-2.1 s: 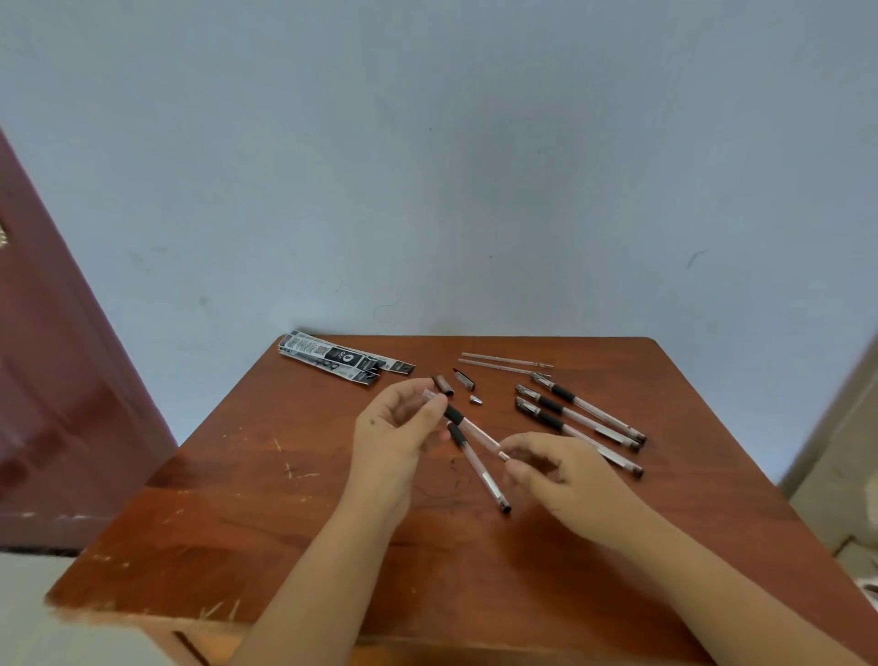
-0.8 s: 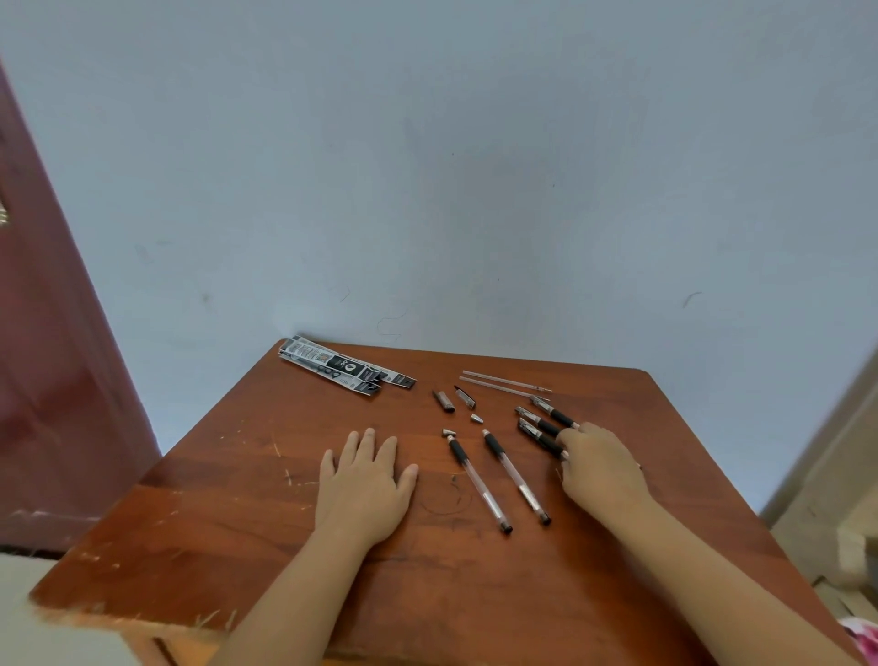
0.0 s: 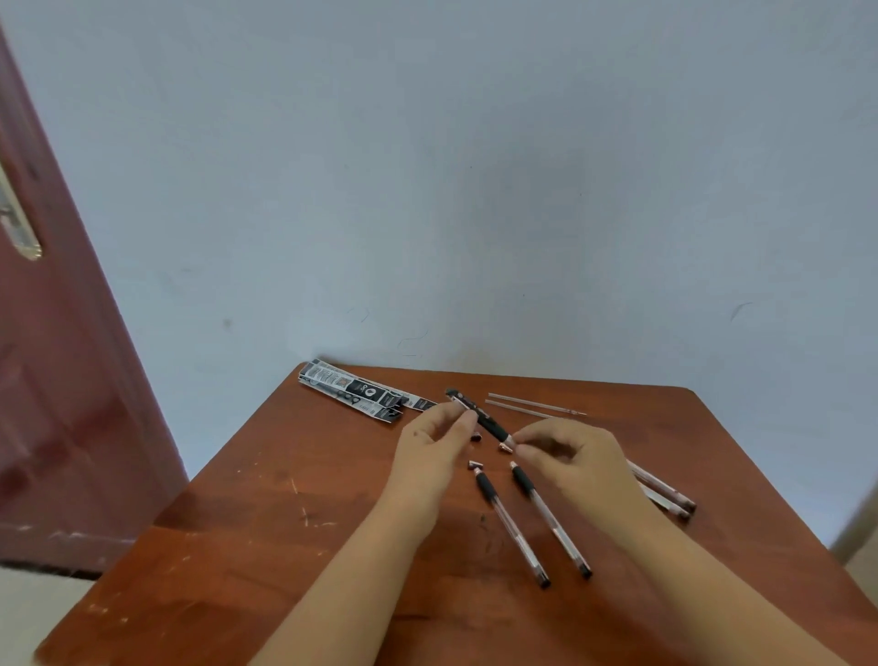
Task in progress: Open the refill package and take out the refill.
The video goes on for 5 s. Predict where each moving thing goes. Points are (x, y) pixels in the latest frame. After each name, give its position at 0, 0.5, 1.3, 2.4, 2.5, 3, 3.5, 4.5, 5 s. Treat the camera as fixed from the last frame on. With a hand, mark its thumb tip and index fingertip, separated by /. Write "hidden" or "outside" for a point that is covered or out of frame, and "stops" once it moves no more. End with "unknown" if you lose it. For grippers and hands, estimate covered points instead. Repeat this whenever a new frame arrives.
clear pen with black grip: (512, 444) (445, 450) (464, 493) (443, 473) (432, 470) (397, 459) (450, 458) (477, 463) (469, 458)
clear pen cap with black clip: (462, 401) (494, 430) (516, 475) (549, 440) (541, 430) (506, 421) stops
silver cone pen tip: hidden hidden hidden (480, 435) (471, 431) (459, 426) (517, 453) (523, 467) (536, 457)
left hand: (475, 414)/(486, 414) (482, 423)/(489, 414) (512, 476)/(512, 477) (468, 437)/(470, 415) (458, 431)/(461, 402) (443, 419)/(445, 410) (499, 460)/(500, 451) (508, 471)/(509, 465) (502, 462)/(505, 449)
right hand: (512, 444)/(501, 440) (531, 430)/(516, 410) (519, 461)/(508, 463) (549, 446)/(548, 441) (541, 434)/(542, 430) (510, 413)/(514, 412) (516, 432)/(520, 465) (510, 456)/(504, 474) (528, 453)/(515, 448)

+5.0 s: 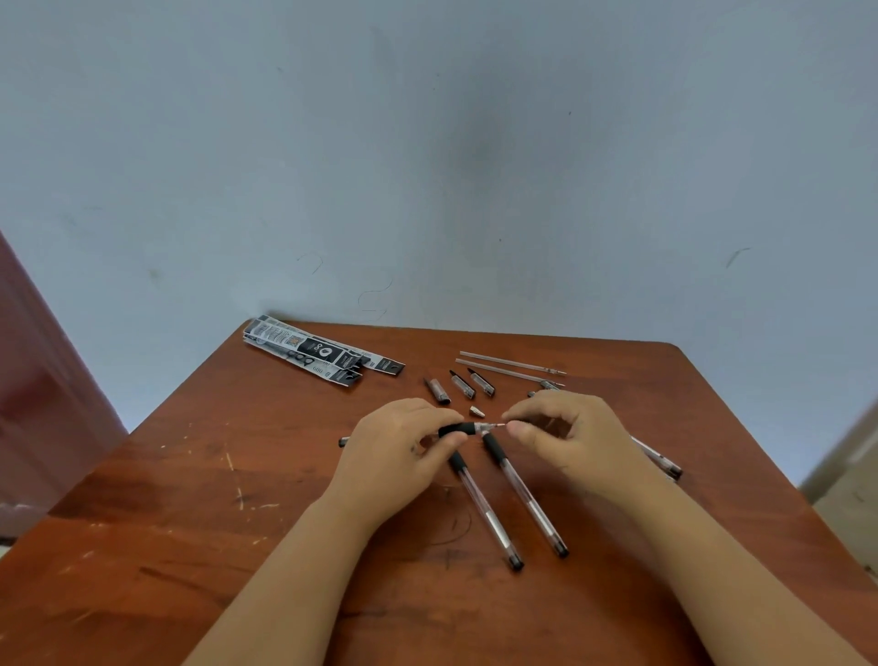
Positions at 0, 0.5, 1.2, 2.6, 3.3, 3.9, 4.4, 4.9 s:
clear pen with black grip: (425, 434) (392, 425) (391, 421) (359, 414) (370, 416) (374, 420) (379, 422) (408, 412)
silver cone pen tip: (510, 424) (512, 409) (494, 405) stops
left hand: (472, 430)/(475, 414) (438, 396)/(444, 375) (436, 392)/(442, 369) (403, 403)/(405, 383) (422, 394)/(429, 372) (426, 393)/(431, 368) (429, 394)/(433, 369) (437, 396)/(443, 368)
right hand: (502, 419)/(487, 413) (508, 398)/(499, 384) (490, 389)/(488, 380) (556, 366)/(548, 369) (539, 357)/(535, 361) (543, 354)/(535, 359) (546, 363)/(534, 363) (521, 413)/(508, 401)

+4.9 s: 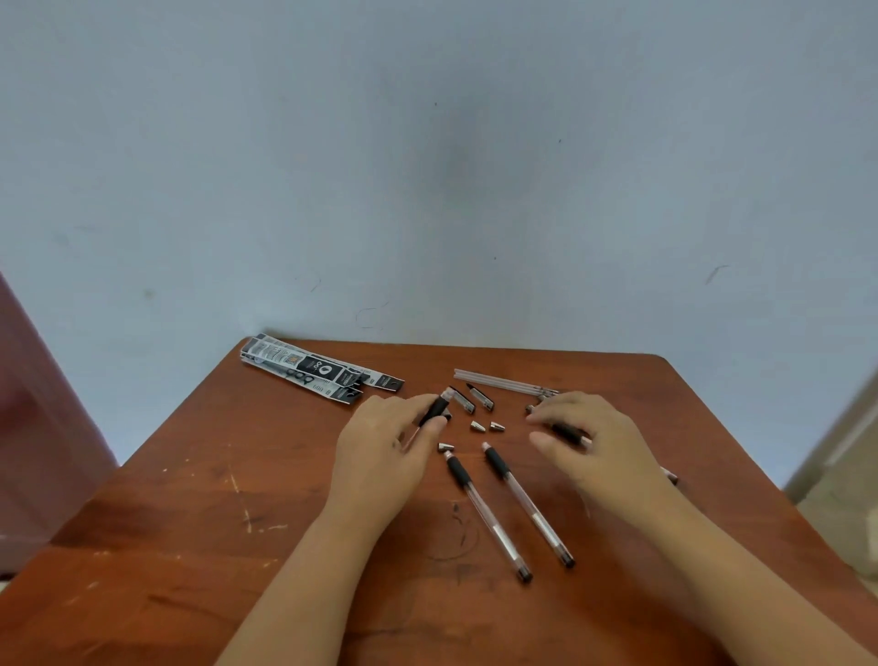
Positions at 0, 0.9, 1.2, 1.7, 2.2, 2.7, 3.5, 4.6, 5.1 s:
clear pen with black grip: (416, 430) (544, 442) (557, 464) stops
clear pen with black grip: (583, 441) (583, 441) (583, 441) (583, 441) (597, 449) (522, 453) (453, 476) (465, 496) (403, 457)
clear pen cap with black clip: (540, 415) (540, 415) (540, 415) (540, 415) (540, 418) (446, 411) (499, 442) (522, 431) (533, 394)
silver cone pen tip: hidden hidden hidden hidden hidden hidden hidden (487, 438) (448, 410)
left hand: (442, 412)/(447, 385) (455, 428)/(446, 399) (433, 440)/(404, 403) (432, 441)/(406, 403) (430, 440)/(406, 402) (451, 400)/(470, 403) (488, 439)/(500, 416) (506, 437)/(490, 391) (430, 407)/(432, 379)
right hand: (523, 427)/(510, 416) (546, 440)/(536, 432) (557, 462)/(556, 462) (579, 416)/(583, 411) (580, 431)/(573, 418) (503, 463)/(490, 450) (506, 446)/(487, 419) (536, 434)/(523, 422) (540, 399)/(536, 386)

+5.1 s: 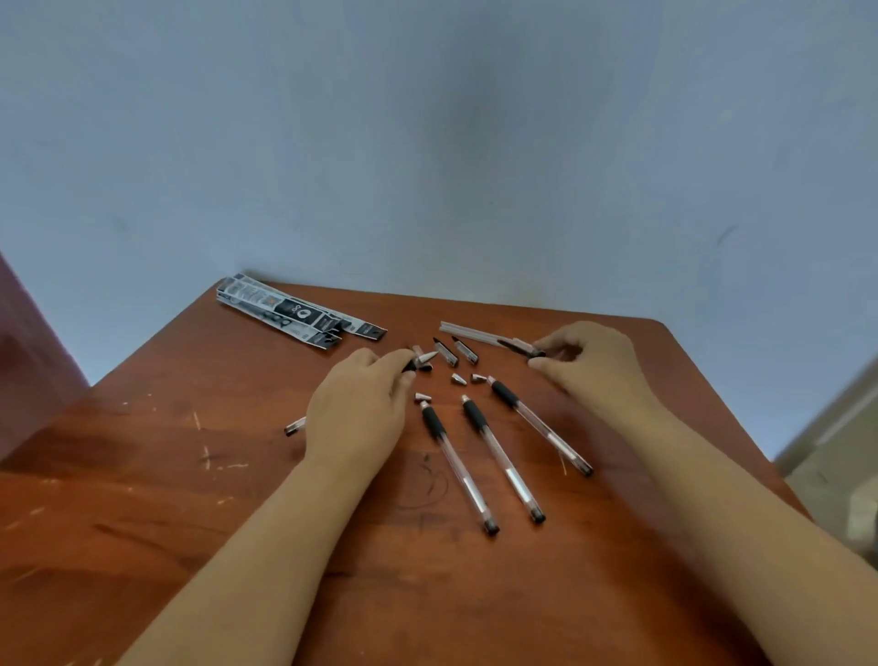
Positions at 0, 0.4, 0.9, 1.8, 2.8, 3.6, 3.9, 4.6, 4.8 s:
clear pen with black grip: (362, 393) (356, 382) (379, 378) (428, 412) (430, 410) (386, 374) (380, 382) (395, 395) (410, 401)
clear pen cap with black clip: (520, 347) (482, 342) (484, 349) stops
silver cone pen tip: (428, 357) (423, 345) (423, 323) (496, 401) (493, 399) (534, 352) (503, 365) stops
left hand: (408, 352)/(413, 325) (399, 343)/(407, 317) (416, 346)/(421, 321) (479, 406)/(485, 396) (469, 413)/(473, 403) (421, 356)/(431, 337) (425, 352)/(435, 329) (447, 400)/(457, 384) (464, 419)/(471, 412)
right hand: (527, 353)/(525, 340) (490, 348)/(490, 340) (506, 345)/(493, 347) (490, 391)/(490, 414) (484, 386)/(475, 401) (535, 350)/(525, 339) (502, 354)/(495, 348) (477, 366)/(465, 358) (472, 393)/(459, 388)

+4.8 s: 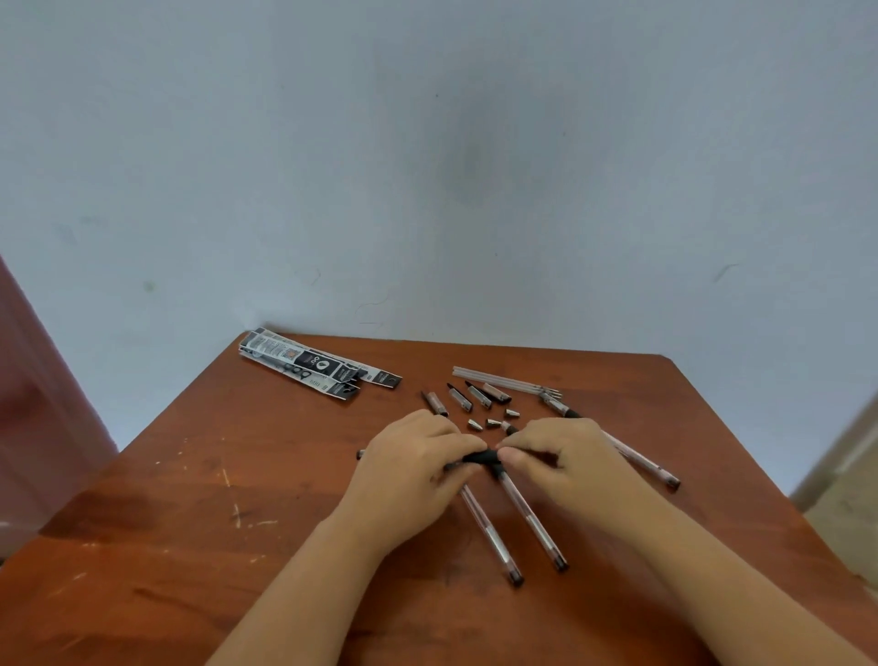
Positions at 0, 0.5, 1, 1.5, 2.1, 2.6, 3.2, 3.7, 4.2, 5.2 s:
clear pen with black grip: (432, 456) (426, 447) (371, 447) (364, 432) (404, 445) (506, 453) (603, 445) (593, 461) (548, 439) (548, 439)
clear pen with black grip: (610, 441) (610, 441) (610, 441) (610, 441) (610, 441) (610, 441) (610, 441) (610, 441) (611, 441) (433, 404)
clear pen cap with black clip: (554, 404) (554, 404) (554, 404) (554, 404) (554, 404) (554, 404) (554, 404) (554, 404) (555, 405) (369, 361)
thin clear pen refill: hidden (501, 445) (525, 362) (506, 375) stops
left hand: (484, 470)/(490, 461) (455, 466)/(460, 446) (429, 408)/(431, 386) (437, 402)/(441, 377) (436, 388)/(434, 353) (457, 422)/(430, 395) (453, 438)/(428, 383) (449, 455)/(425, 411) (449, 451)/(427, 409) (387, 366)/(409, 355)
right hand: (490, 444)/(477, 438) (530, 436)/(517, 430) (565, 363)/(560, 366) (539, 374)/(534, 378) (532, 400)/(515, 398) (493, 459)/(487, 435) (598, 429)/(582, 424) (571, 450)/(572, 448) (602, 426)/(600, 422) (522, 445)/(503, 436)

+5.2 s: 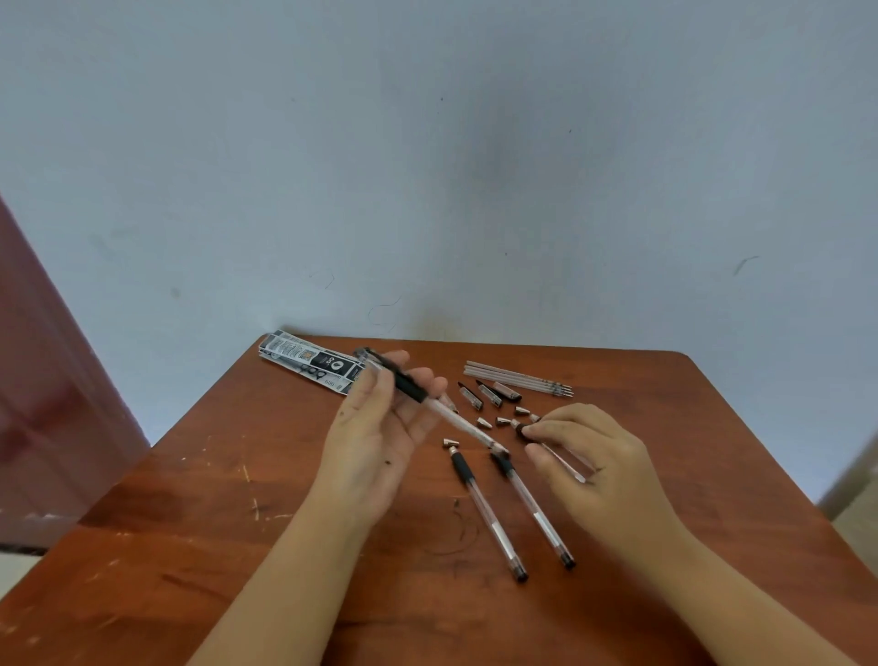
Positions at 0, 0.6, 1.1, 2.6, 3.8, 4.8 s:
clear pen with black grip: (432, 402) (439, 465) (433, 475) (375, 444) (465, 471) (457, 462)
clear pen cap with black clip: (376, 361) (509, 459) (511, 468) (527, 386) (533, 391) (533, 391)
left hand: (392, 366)/(414, 355) (502, 461)/(502, 459) (512, 458)/(522, 437) (426, 403)/(433, 385) (518, 465)/(520, 453) (509, 468)/(507, 460)
right hand: (525, 442)/(508, 434) (517, 448)/(502, 446) (516, 460)/(498, 453) (531, 390)/(534, 387) (518, 440)/(532, 482) (517, 444)/(511, 455)

